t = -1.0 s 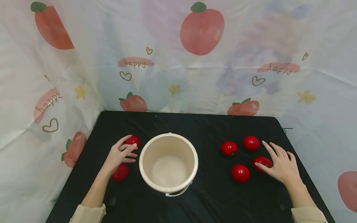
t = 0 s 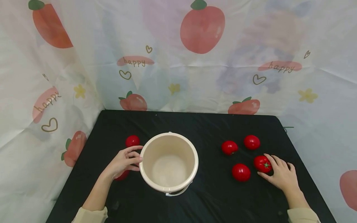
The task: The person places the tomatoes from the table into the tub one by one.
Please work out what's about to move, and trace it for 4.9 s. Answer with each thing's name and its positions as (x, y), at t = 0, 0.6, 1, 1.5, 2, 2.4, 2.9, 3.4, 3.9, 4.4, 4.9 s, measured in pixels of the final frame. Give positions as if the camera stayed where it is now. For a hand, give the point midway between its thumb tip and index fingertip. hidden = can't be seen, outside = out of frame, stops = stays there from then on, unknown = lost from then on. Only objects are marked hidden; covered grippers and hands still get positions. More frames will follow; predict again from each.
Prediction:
red tomato: (263, 164) (261, 154) (243, 138) (197, 136) (167, 154) (159, 164) (158, 165) (162, 164) (161, 164) (163, 161) (179, 162)
right hand: (266, 163) (266, 154) (247, 136) (203, 136) (174, 152) (165, 163) (164, 165) (167, 164) (166, 165) (167, 161) (180, 148)

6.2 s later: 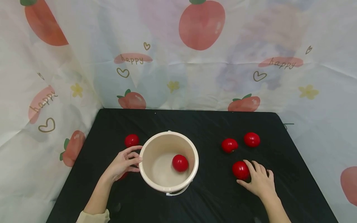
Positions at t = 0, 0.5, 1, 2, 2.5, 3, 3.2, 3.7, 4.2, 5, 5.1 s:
red tomato: (240, 170) (240, 170) (239, 163) (181, 143) (163, 153) (157, 162) (159, 163) (161, 163) (160, 162) stops
right hand: (247, 171) (246, 171) (245, 163) (190, 144) (171, 152) (165, 160) (166, 161) (169, 162) (167, 157) (169, 150) (174, 144)

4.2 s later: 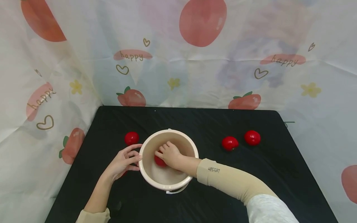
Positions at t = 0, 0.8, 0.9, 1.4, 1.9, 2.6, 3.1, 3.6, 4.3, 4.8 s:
red tomato: (230, 143) (230, 143) (230, 143) (230, 143) (230, 143) (228, 144) (227, 143) (217, 129) (173, 147) (161, 161)
right hand: (167, 155) (168, 148) (174, 142) (219, 127) (234, 142) (235, 144) (234, 143) (224, 130) (182, 147) (170, 162)

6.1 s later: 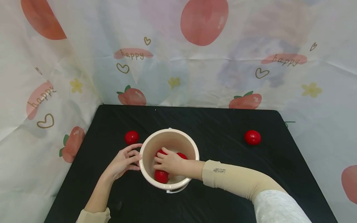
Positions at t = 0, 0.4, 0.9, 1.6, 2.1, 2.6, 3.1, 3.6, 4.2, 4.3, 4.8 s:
red tomato: (253, 138) (253, 138) (253, 138) (253, 138) (253, 138) (252, 137) (251, 137) (248, 135) (224, 119) (217, 119) (179, 138)
right hand: (169, 171) (167, 170) (174, 146) (244, 119) (256, 131) (258, 138) (257, 139) (254, 135) (230, 120) (224, 121) (186, 139)

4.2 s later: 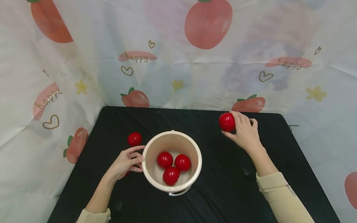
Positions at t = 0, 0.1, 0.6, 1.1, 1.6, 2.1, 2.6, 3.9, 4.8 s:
red tomato: (227, 122) (220, 122) (182, 141) (162, 159) (159, 167) stops
left hand: (153, 152) (152, 152) (153, 152) (152, 152) (152, 152) (152, 152) (153, 152) (152, 152) (128, 156)
right hand: (233, 123) (227, 124) (189, 141) (169, 159) (166, 167) (165, 169) (170, 154) (204, 153) (203, 154)

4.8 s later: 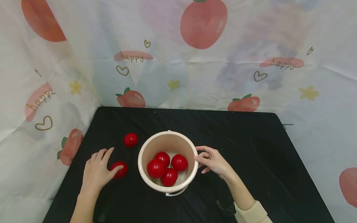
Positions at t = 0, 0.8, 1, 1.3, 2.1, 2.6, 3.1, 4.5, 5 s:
red tomato: (119, 170) (120, 169) (120, 168) (120, 169) (128, 149) (148, 146) (171, 160) (181, 172) (180, 170)
left hand: (125, 157) (128, 170) (127, 169) (127, 168) (134, 148) (154, 146) (176, 160) (187, 171) (179, 149)

